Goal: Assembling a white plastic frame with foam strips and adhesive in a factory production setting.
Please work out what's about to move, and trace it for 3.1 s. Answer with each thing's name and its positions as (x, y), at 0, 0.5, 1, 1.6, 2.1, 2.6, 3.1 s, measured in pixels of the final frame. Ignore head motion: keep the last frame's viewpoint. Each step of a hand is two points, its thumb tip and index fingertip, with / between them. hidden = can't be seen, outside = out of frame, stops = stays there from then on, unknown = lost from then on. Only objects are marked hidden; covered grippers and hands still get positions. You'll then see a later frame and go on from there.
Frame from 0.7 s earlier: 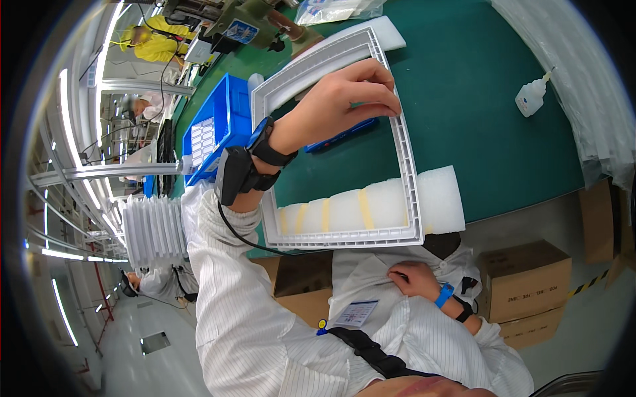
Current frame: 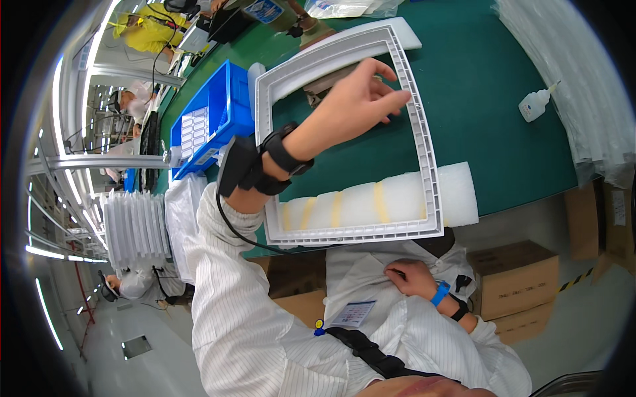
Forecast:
white rectangular plastic frame: (346, 144) (346, 144) (346, 144) (343, 136) (365, 126) (357, 131) (357, 131)
left hand: (404, 99)/(397, 84) (433, 99)/(425, 102) (288, 125)/(288, 119) (277, 143)/(276, 120) (263, 141)/(261, 125) (276, 136)/(274, 126) (247, 104)/(246, 96)
right hand: (388, 274)/(388, 271) (398, 271)/(396, 269) (508, 60)/(498, 64) (452, 61)/(462, 57) (456, 65)/(463, 55) (455, 64)/(460, 55) outside

